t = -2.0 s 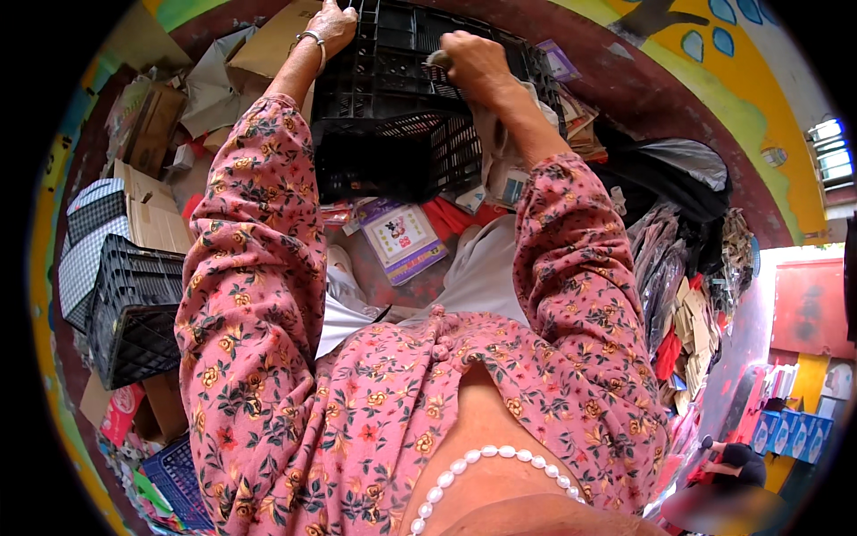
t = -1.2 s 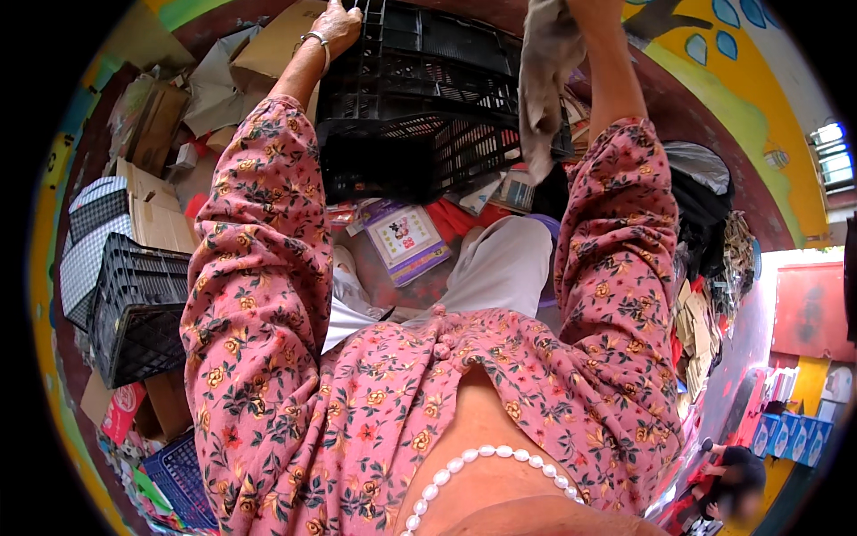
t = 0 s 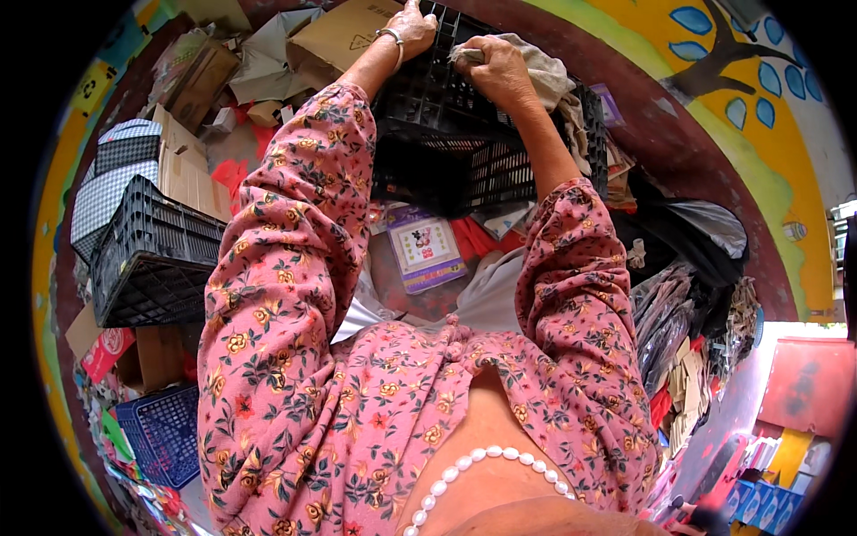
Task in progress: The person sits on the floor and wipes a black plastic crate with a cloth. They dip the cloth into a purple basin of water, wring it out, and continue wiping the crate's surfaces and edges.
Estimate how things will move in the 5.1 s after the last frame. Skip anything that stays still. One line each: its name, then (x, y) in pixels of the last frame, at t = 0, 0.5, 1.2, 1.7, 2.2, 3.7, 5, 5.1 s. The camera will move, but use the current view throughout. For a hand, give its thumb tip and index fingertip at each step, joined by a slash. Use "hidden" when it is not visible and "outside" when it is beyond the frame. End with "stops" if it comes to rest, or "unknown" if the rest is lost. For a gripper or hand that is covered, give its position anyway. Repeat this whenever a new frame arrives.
gray-beige cloth: (542, 75) (539, 74) (547, 81) (537, 76) (552, 85) (529, 105) stops
left hand: (428, 13)/(415, 2) (425, 12)/(415, 1) (430, 14)/outside (406, 12)/(408, 3) (418, 37)/(424, 30) (422, 11)/(417, 1) (413, 99)/(394, 67) (408, 97)/(389, 65)
right hand: (461, 62)/(460, 50) (462, 61)/(465, 49) (463, 59)/(462, 56) (473, 78)/(467, 75) (492, 86)/(479, 78) (459, 80)/(445, 71) (439, 88)/(425, 81) (470, 68)/(455, 58)

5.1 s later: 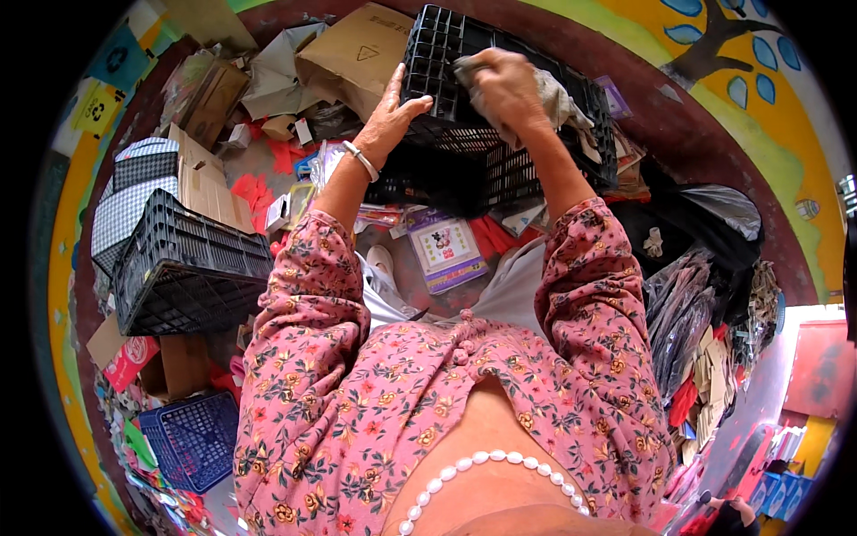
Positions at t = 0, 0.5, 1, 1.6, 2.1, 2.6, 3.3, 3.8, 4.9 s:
black plastic crate: (482, 110) (478, 117) (470, 115) (483, 114) (480, 113) (467, 110) (511, 111) (460, 113) (455, 112)
gray-beige cloth: (542, 99) (500, 96) (495, 95) (461, 58) (484, 87) (480, 22) (524, 107) (532, 80) (548, 95)
left hand: (425, 100)/(404, 71) (433, 98)/(412, 71) (438, 100)/(415, 70) (435, 97)/(415, 71) (434, 103)/(415, 74) (453, 114)/(427, 79) (424, 94)/(416, 76) (500, 121)/(431, 86) (519, 123)/(466, 89)
right hand: (481, 69)/(466, 61) (448, 63)/(453, 52) (449, 56)/(454, 43) (456, 36)/(477, 18) (463, 105)/(461, 83) (441, 4)/outside (461, 119)/(465, 101) (532, 51)/(541, 50) (541, 71)/(544, 66)

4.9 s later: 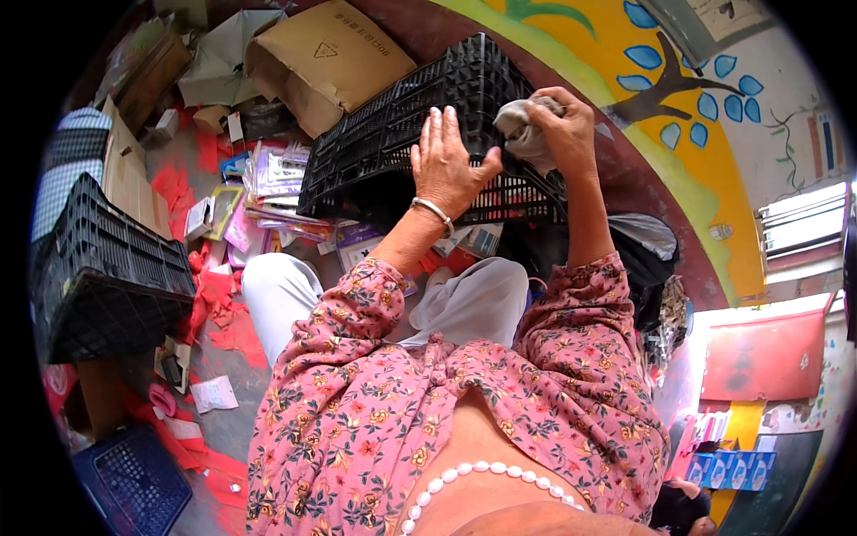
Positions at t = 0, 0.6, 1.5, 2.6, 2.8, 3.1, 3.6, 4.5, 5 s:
black plastic crate: (428, 131) (497, 146) (490, 136) stops
gray-beige cloth: (528, 131) (519, 137) (546, 139) (566, 179) (578, 161) (545, 127) (537, 129) (538, 102) (538, 125)
left hand: (492, 153)/(445, 109) (451, 96)/(442, 64) (419, 97)/(432, 66) (432, 109)/(441, 74) (417, 111)/(424, 75) (426, 109)/(435, 74) (425, 108)/(437, 73) (424, 108)/(430, 72) (426, 111)/(430, 76)
right hand: (528, 108)/(530, 102) (462, 114)/(470, 105) (556, 130)/(556, 123) (553, 154)/(546, 150) (586, 124)/(588, 120) (546, 98)/(542, 88) (539, 106)/(538, 91) (546, 74)/(561, 65) (535, 112)/(539, 104)

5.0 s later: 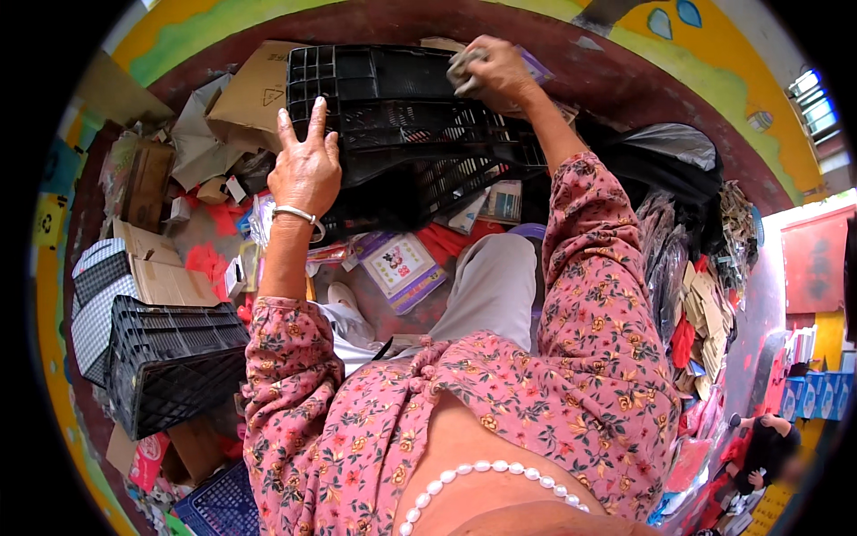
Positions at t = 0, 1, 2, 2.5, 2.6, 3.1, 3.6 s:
gray-beige cloth: (475, 78) (562, 74) (583, 140) (543, 160) (550, 156) (547, 175) (555, 163)
right hand: (464, 66)/(466, 56) (556, 43)/(556, 40) (581, 105)/(576, 95) (510, 120)/(504, 115) (518, 120)/(511, 114) (519, 136)/(506, 127) (533, 125)/(534, 121)

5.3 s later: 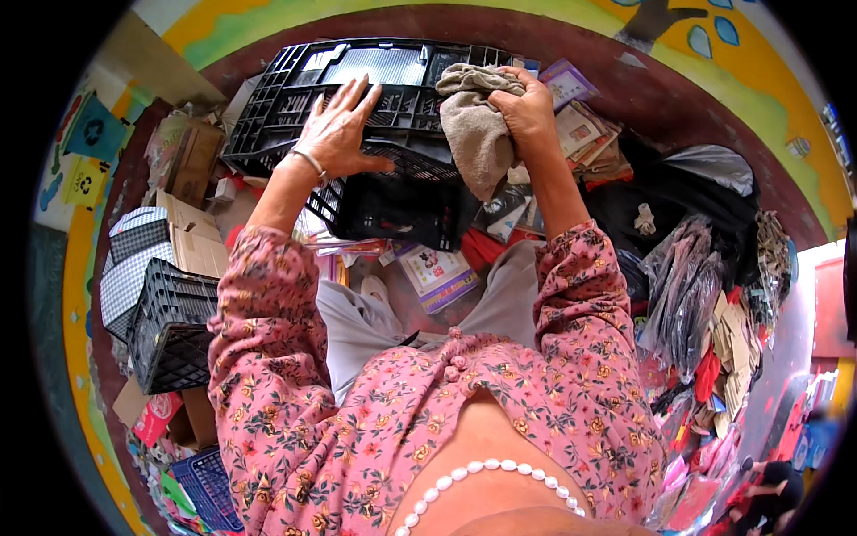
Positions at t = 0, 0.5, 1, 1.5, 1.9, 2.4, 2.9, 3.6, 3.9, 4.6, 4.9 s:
black plastic crate: (375, 118) (436, 132) (438, 122) (451, 124) (446, 128) (450, 128) (448, 130) (446, 132) (437, 130) (442, 133) (445, 129)
gray-beige cloth: (475, 123) (548, 140) (530, 133) (550, 94) (550, 150) (545, 114) (543, 107) (608, 99) (538, 134) (592, 147) (572, 101)
left hand: (386, 152)/(376, 83) (435, 118)/(460, 95) (429, 105)/(455, 85) (441, 121)/(469, 98) (444, 117)/(464, 95) (456, 124)/(471, 103) (457, 123)/(469, 101) (464, 119)/(474, 100) (461, 121)/(472, 100) stops
right hand: (492, 95)/(495, 76) (565, 122)/(569, 109) (534, 135)/(530, 113) (548, 80)/(553, 67) (559, 168)/(554, 148) (546, 102)/(546, 87) (543, 106)/(542, 94) (644, 55)/(642, 41) (548, 113)/(559, 98) (617, 140)/(619, 151) (570, 80)/(579, 74)

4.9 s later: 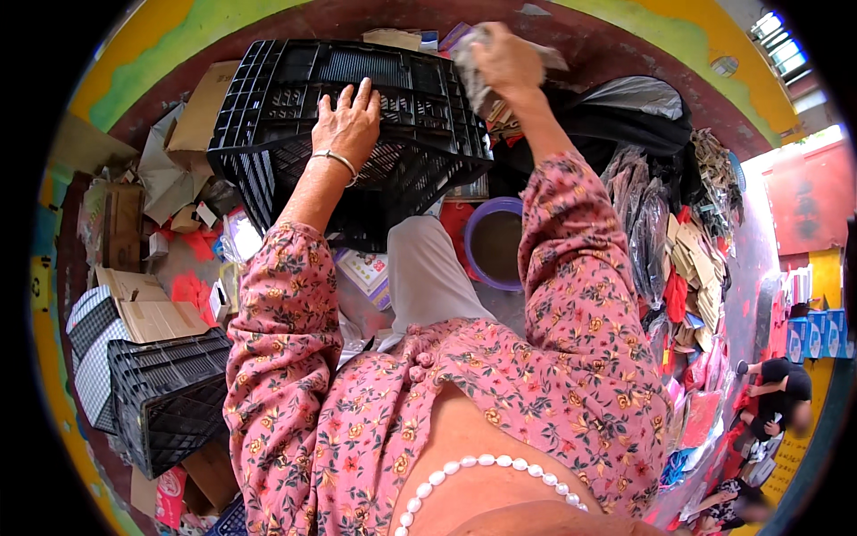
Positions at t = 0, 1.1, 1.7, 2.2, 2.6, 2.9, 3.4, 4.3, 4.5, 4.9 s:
black plastic crate: (351, 123) (371, 125) (360, 125) stops
gray-beige cloth: (479, 64) (479, 123) (464, 95) (480, 96) (470, 88) (470, 91) (501, 97) (477, 88) (507, 89) (441, 72)
left hand: (366, 117)/(374, 91) (379, 118)/(393, 93) (368, 124)/(381, 96) stops
right hand: (474, 43)/(483, 35) (490, 150)/(493, 143) (454, 58)/(460, 58) (464, 82)/(465, 74) (451, 53)/(459, 49) (458, 73)/(456, 64) (484, 55)/(486, 55) (471, 54)/(477, 50) (526, 53)/(531, 53) (438, 52)/(447, 43)

